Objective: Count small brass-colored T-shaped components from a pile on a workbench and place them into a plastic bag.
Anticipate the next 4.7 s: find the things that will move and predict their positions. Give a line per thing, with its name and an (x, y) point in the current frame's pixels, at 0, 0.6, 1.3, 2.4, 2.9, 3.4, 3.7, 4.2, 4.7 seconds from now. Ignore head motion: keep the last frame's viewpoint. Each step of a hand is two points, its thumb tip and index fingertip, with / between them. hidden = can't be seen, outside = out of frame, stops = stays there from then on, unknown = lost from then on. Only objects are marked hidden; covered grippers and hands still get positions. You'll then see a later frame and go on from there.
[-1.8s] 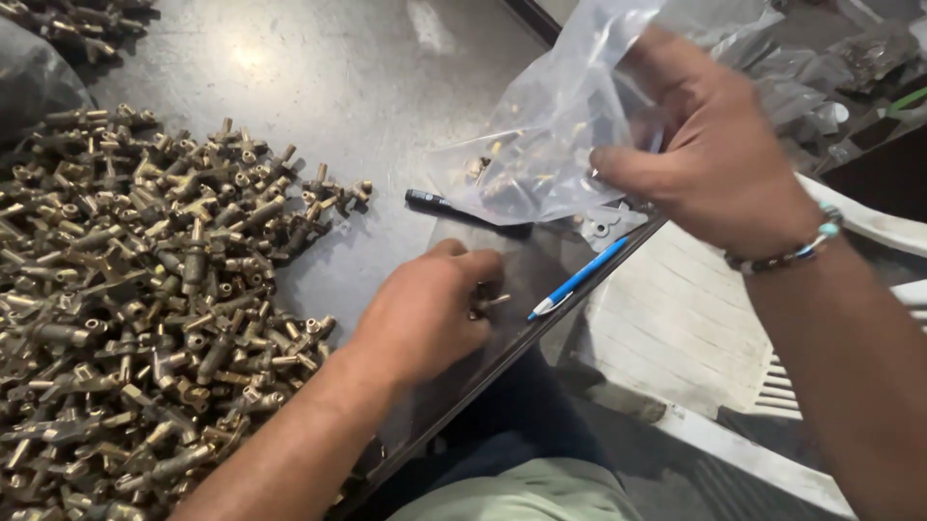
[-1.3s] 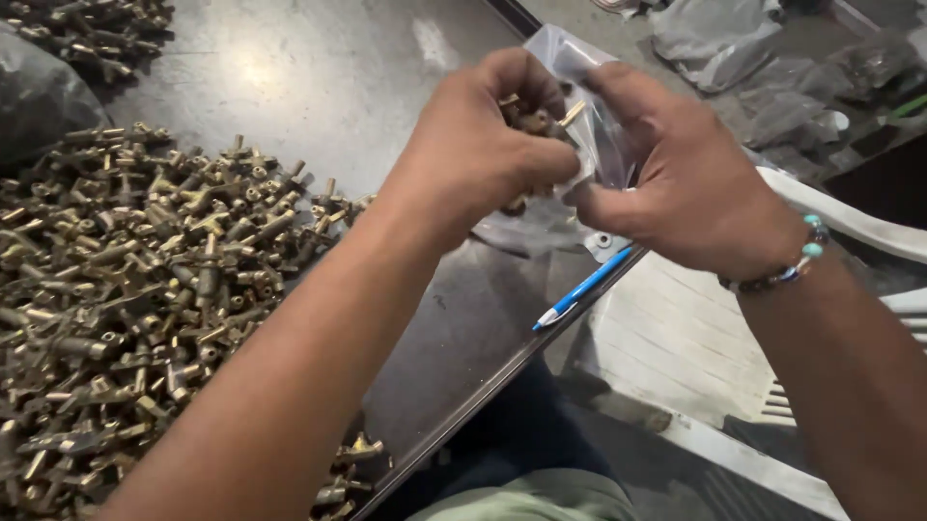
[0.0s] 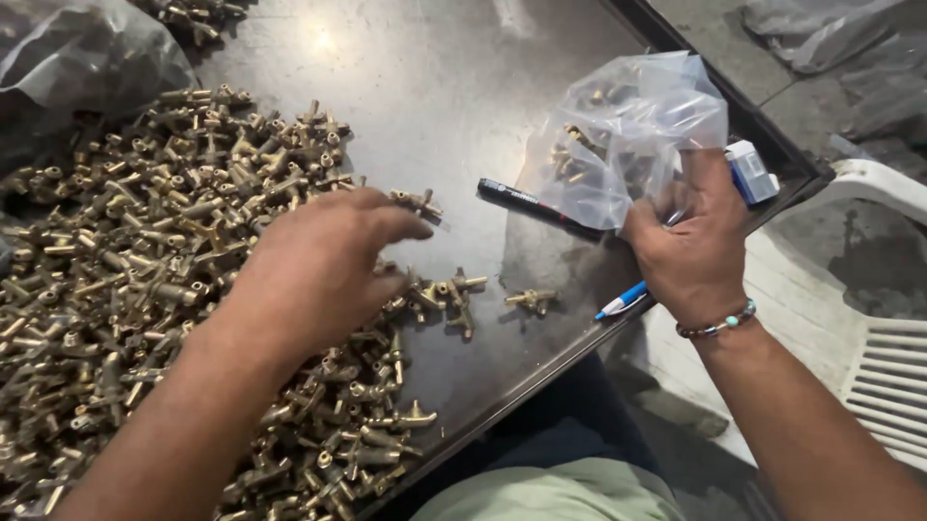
clear plastic bag: (626, 137) (622, 134) (624, 129) (624, 131) (668, 130) (701, 82) (662, 133) (638, 144) (641, 141)
handful of brass T-shaped parts: (456, 297) (524, 298) (524, 298) (576, 288) (572, 291) (650, 125) hidden hidden hidden
handful of brass T-shaped parts: hidden hidden hidden hidden hidden hidden hidden (455, 236) (515, 283)
left hand: (416, 291)/(430, 233) (448, 300)/(453, 278) (467, 246)/(458, 247) (577, 329)/(591, 258) (588, 318)/(592, 282) (660, 125)/(698, 53) (428, 127)/(436, 78) (409, 239)/(443, 207) (400, 253)/(415, 224)
right hand: (633, 206)/(665, 114) (636, 202)/(672, 112) (639, 199)/(678, 107) (643, 190)/(675, 105) (715, 185)/(733, 59) (700, 169)/(706, 26) (686, 198)/(744, 78) (640, 207)/(674, 137) (640, 204)/(680, 124)

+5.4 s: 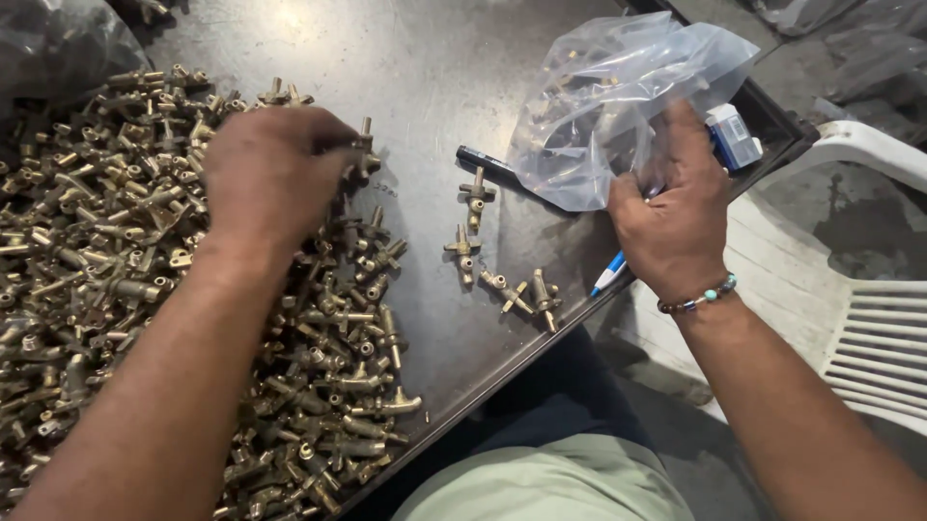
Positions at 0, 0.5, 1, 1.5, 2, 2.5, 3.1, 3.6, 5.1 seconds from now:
clear plastic bag: (623, 109) (622, 102) (613, 104) (607, 104) (602, 104) (674, 101) (609, 112) stops
handful of brass T-shaped parts: (495, 263) (495, 263) (516, 266) (507, 268) (514, 257) (669, 18) hidden hidden hidden
handful of brass T-shaped parts: hidden hidden hidden hidden hidden hidden (353, 168) (470, 233) (470, 233)
left hand: (351, 159)/(350, 142) (413, 120)/(418, 103) (560, 313)/(518, 201) (554, 297)/(527, 214) (529, 264)/(514, 249) outside (344, 179)/(359, 116) (361, 246)/(361, 187) (413, 292)/(402, 255)
right hand: (621, 176)/(659, 89) (620, 175)/(661, 87) (610, 173)/(649, 83) (611, 173)/(647, 85) (661, 145)/(689, 15) (649, 143)/(668, 37) (621, 172)/(651, 85) (624, 171)/(648, 79) (624, 169)/(641, 83)

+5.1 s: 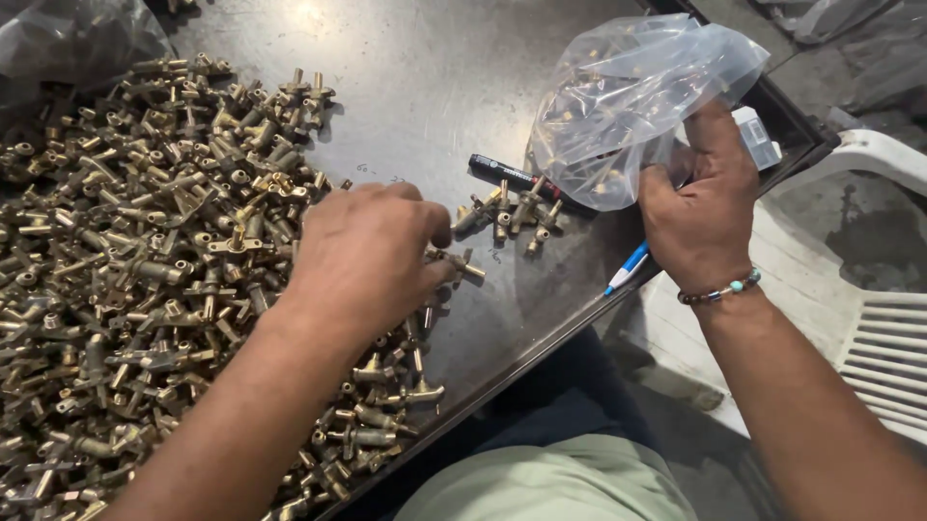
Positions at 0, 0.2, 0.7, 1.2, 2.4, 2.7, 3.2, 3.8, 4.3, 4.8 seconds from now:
clear plastic bag: (634, 104) (638, 107) (636, 106) (627, 107) (704, 61) (609, 117) (613, 115) (633, 114) (639, 111) (638, 107)
handful of brass T-shaped parts: (507, 216) (507, 216) (507, 216) (532, 203) (649, 107) hidden hidden hidden hidden hidden
handful of brass T-shaped parts: hidden hidden hidden hidden hidden (392, 317) (524, 239) (524, 239) (524, 239) (564, 245)
left hand: (442, 276)/(432, 241) (452, 267)/(456, 253) (520, 219)/(466, 175) (557, 249)/(544, 183) (630, 88)/outside (391, 373)/(396, 290) (448, 279)/(464, 207) (432, 262)/(425, 240) (497, 240)/(500, 192) (597, 299)/(547, 207)
right hand: (652, 165)/(674, 80) (653, 166)/(679, 83) (650, 163)/(672, 79) (644, 162)/(665, 71) (709, 125)/outside (624, 178)/(659, 76) (628, 174)/(661, 81) (675, 155)/(710, 78) stops

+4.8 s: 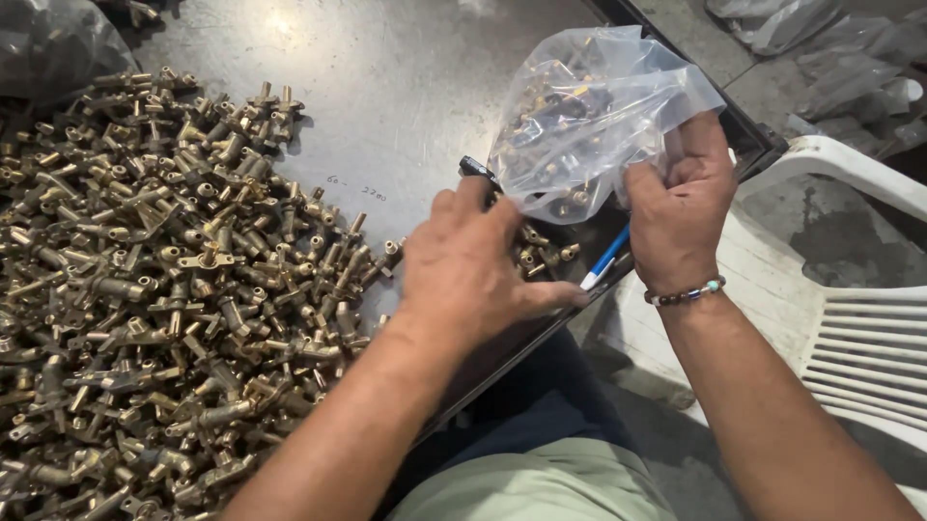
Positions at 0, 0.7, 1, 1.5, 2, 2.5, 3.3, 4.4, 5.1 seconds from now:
clear plastic bag: (597, 119) (590, 130) (589, 127) (609, 64) (624, 69) (563, 127) (540, 122) (552, 117) (542, 125)
black marker pen: (492, 185) (492, 185) (492, 185) (492, 185) (492, 185) (492, 185) (483, 208) (466, 168) (466, 168)
handful of brass T-shaped parts: (529, 252) (539, 269) (521, 293) (625, 108) hidden hidden hidden hidden hidden
handful of brass T-shaped parts: hidden hidden hidden hidden hidden (366, 266) (476, 286) (491, 287) (515, 303)
left hand: (567, 302)/(516, 216) (534, 290)/(542, 236) (537, 309)/(549, 255) (642, 136)/(641, 87) (544, 84)/(529, 74) (353, 317)/(327, 251) (445, 322)/(474, 233) (440, 269)/(453, 235) (504, 323)/(544, 242)
right hand: (630, 161)/(656, 88) (656, 158)/(688, 59) (645, 156)/(657, 25) (645, 156)/(623, 42) (705, 51)/outside (605, 168)/(619, 92) (531, 210)/(546, 94) (529, 184)/(560, 79) (547, 199)/(581, 64)

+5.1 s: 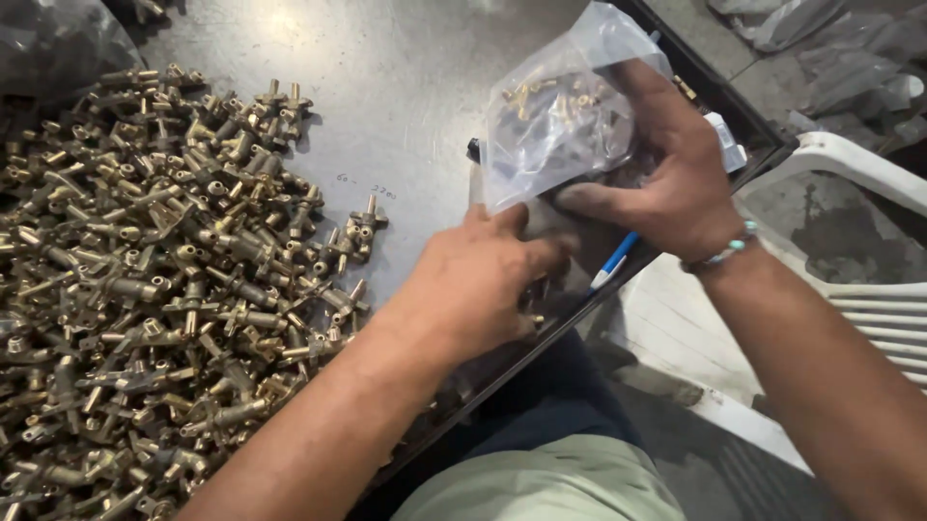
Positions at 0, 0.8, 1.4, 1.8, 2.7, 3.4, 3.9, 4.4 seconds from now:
clear plastic bag: (565, 113) (586, 124) (673, 67) (589, 133) (593, 132) (592, 126) (590, 128) (586, 121)
handful of brass T-shaped parts: (532, 297) (509, 273) (611, 79) hidden hidden hidden hidden hidden
handful of brass T-shaped parts: hidden hidden hidden (356, 252) (450, 258) (461, 255) (488, 231) (457, 207)
left hand: (521, 317)/(563, 234) (496, 305)/(522, 276) (583, 95)/outside (357, 305)/(352, 228) (401, 287)/(399, 238) (439, 285)/(423, 273) (503, 255)/(479, 207) (473, 226)/(466, 201)
right hand: (568, 190)/(608, 49) (640, 168)/(637, 56) (690, 126)/outside (626, 181)/(635, 101) (635, 176)/(644, 99) (637, 173)/(648, 93) (632, 173)/(642, 93) (655, 171)/(657, 77)

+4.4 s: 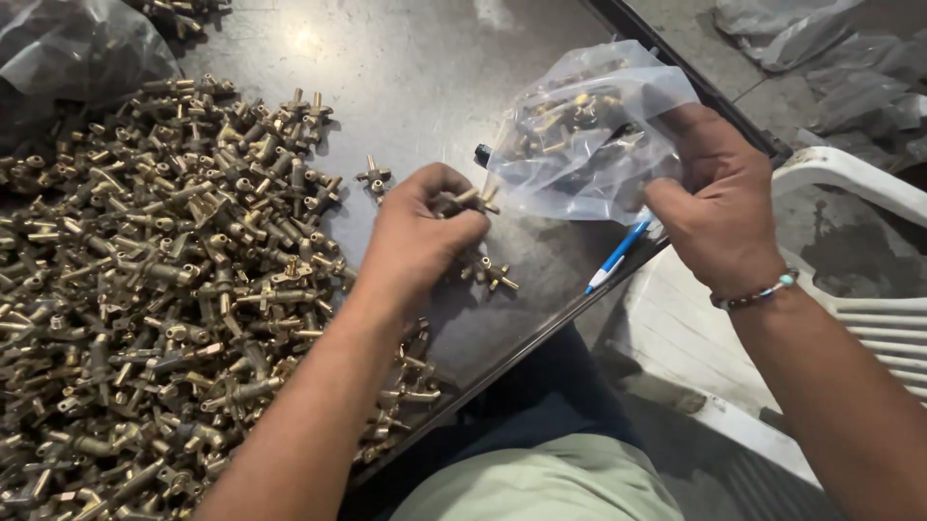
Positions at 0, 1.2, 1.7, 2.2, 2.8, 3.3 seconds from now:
clear plastic bag: (587, 133) (590, 145) (602, 134) (602, 139) stops
handful of brass T-shaped parts: (466, 210) (558, 279) (507, 266) (502, 225) (497, 353) (516, 313)
left hand: (480, 227)/(475, 204) (565, 304)/(548, 254) (525, 279)/(522, 247) (513, 251)/(515, 211) (493, 351)/(500, 336) (502, 321)/(498, 299)
right hand: (649, 180)/(650, 95) (651, 185)/(656, 91) (663, 179)/(660, 82) (650, 186)/(643, 80) (654, 186)/(650, 84) (651, 185)/(649, 75)

